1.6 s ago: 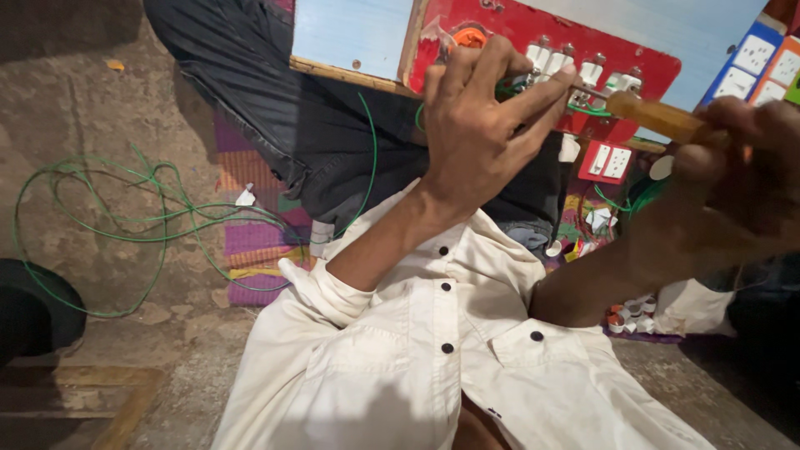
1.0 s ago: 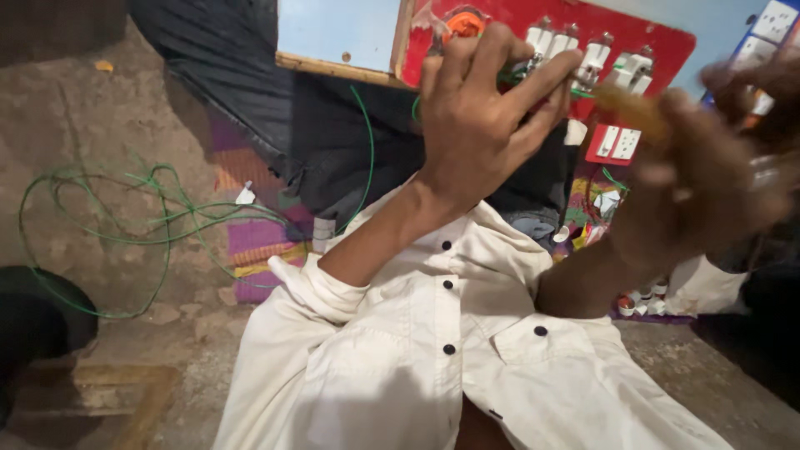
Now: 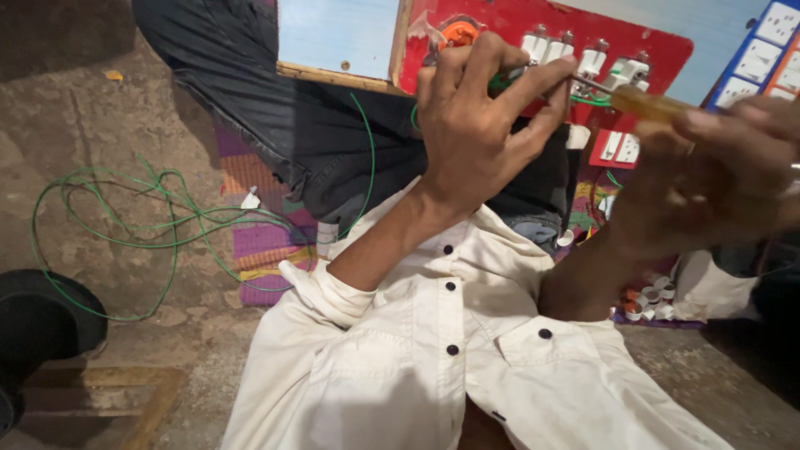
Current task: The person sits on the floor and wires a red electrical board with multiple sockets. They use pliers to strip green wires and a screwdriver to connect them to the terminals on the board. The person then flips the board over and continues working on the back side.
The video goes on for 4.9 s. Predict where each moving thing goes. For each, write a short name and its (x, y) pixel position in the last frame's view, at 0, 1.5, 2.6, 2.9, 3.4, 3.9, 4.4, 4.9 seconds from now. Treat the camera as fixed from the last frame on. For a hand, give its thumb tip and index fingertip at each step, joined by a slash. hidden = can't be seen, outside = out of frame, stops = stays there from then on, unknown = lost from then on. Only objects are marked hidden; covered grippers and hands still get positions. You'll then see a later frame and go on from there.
red switchboard panel with bulb holder: (550, 55) (550, 55) (550, 55) (550, 55) (550, 55) (550, 55) (540, 83) (401, 245)
yellow-handled screwdriver: (638, 103) (609, 45) (579, 56) (582, 38) (578, 47) outside stops
left hand: (558, 89)/(568, 58) (544, 75)/(541, 57) (539, 80)/(545, 55) (539, 72)/(542, 49) (552, 84)/(560, 50) (458, 177)/(492, 130) (506, 195)/(365, 73) (251, 147)/(448, 136)
right hand: (717, 139)/(734, 114) (628, 62)/(677, 3) (605, 53)/(628, 5) (586, 20)/outside (620, 18)/outside (564, 51)/outside (519, 137)/(589, 160) (573, 380)/(591, 354)

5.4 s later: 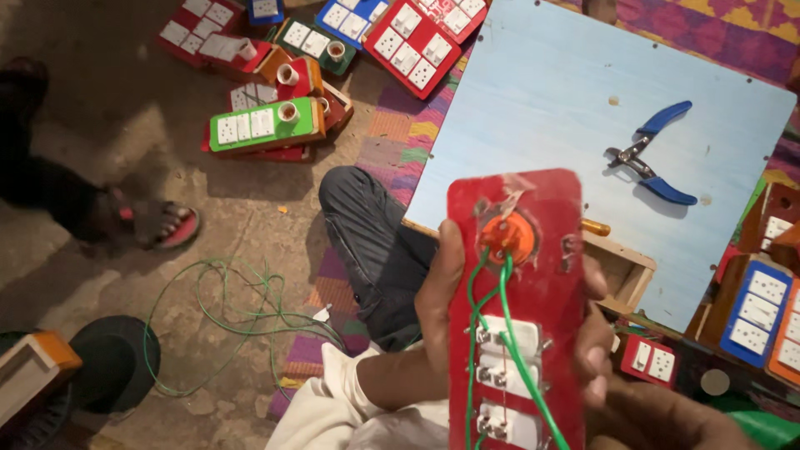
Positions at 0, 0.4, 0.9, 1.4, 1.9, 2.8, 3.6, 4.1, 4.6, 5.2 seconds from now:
red switchboard panel with bulb holder: (512, 344) (505, 338) (625, 221) (625, 238) (558, 261) (546, 261) (580, 200) (380, 180) (217, 164) (229, 98)
wooden back box for red panel: (612, 273) (612, 273) (612, 273) (612, 273) (612, 273) (644, 254) (645, 243) (285, 250) (249, 160) (257, 111)
blue switchboard panel: (758, 310) (758, 310) (758, 310) (758, 310) (758, 310) (770, 314) (628, 290) (599, 247) (595, 247) (588, 248)
wooden back box for blue panel: (720, 297) (720, 297) (720, 297) (720, 297) (720, 297) (728, 284) (567, 299) (535, 210) (535, 204) (529, 212)
left hand: (437, 220)/(595, 279) (416, 239)/(560, 253) (519, 241)/(546, 246) (562, 267)/(573, 256) (538, 347)/(538, 316) (542, 294)/(558, 233) (587, 235)/(564, 184) (254, 251)/(274, 231) (219, 122)/(224, 133) (338, 119)/(300, 97)
right hand: (598, 434)/(597, 398) (585, 370)/(619, 319) (588, 293)/(659, 253) (599, 282)/(666, 267) (563, 322)/(594, 259) (720, 293)/outside (587, 324)/(617, 281) (571, 279)/(626, 251) (572, 272)/(623, 241) (570, 279)/(617, 242)

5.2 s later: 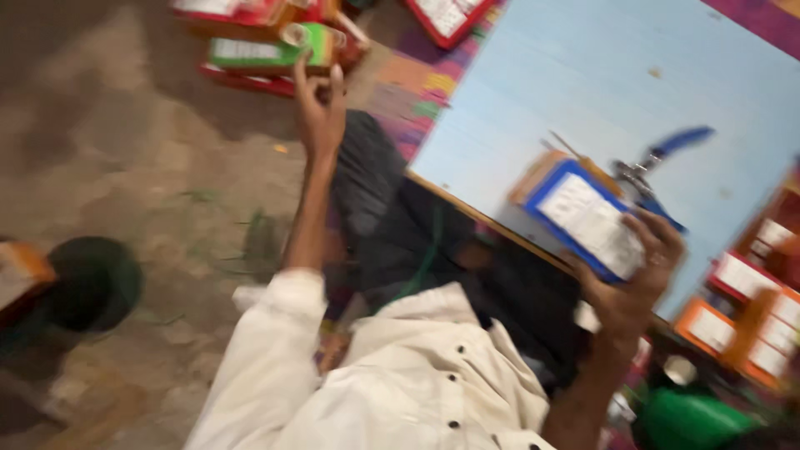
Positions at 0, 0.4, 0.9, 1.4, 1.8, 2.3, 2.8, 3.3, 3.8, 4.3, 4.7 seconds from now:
yellow-handled screwdriver: (594, 171) (594, 171) (594, 171) (594, 171) (594, 171) (594, 171) (594, 171) (595, 192) (641, 250) (634, 238) (633, 242)
blue-handled wire stripper pliers: (650, 175) (650, 175) (650, 175) (650, 175) (701, 261) (561, 311) (555, 322) (604, 193) stops
blue switchboard panel: (590, 222) (557, 225) (554, 226) (547, 222) stops
wooden back box for blue panel: (535, 177) (535, 240) (506, 209) (482, 183) stops
long tangled green wire: (231, 238) (231, 238) (231, 238) (234, 249) (239, 246) (249, 247) stops
left hand: (343, 41)/(304, 7) (523, 268)/(518, 163) (525, 253)/(528, 165) (428, 213)/(418, 211) (503, 273)/(508, 283) (541, 290)/(557, 272) (546, 305)/(534, 301) (575, 259)/(578, 240) (539, 262)/(549, 248) (534, 263)/(566, 241) (551, 254)/(573, 233)
right hand: (564, 253)/(620, 221) (559, 270)/(607, 232) (617, 227)/(615, 222) (640, 218)/(684, 184) (713, 271)/(701, 260) (539, 306)/(569, 282) (535, 311)/(547, 307) (597, 204)/(598, 191) (670, 325)/(696, 311) (624, 283)/(657, 291) (626, 284)/(659, 290)

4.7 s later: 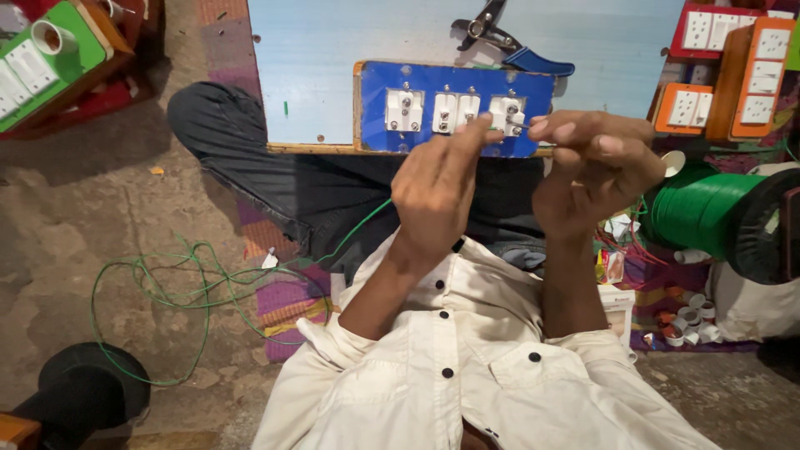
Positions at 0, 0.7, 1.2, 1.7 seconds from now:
yellow-handled screwdriver: (535, 126) (543, 141) (533, 160) (542, 148)
left hand: (475, 147)/(484, 115) (504, 146)/(502, 123) (491, 145)/(507, 118) (483, 137)/(521, 97)
right hand: (564, 151)/(605, 140) (573, 162)/(610, 150) (578, 182)/(583, 161) (568, 171)/(582, 153)

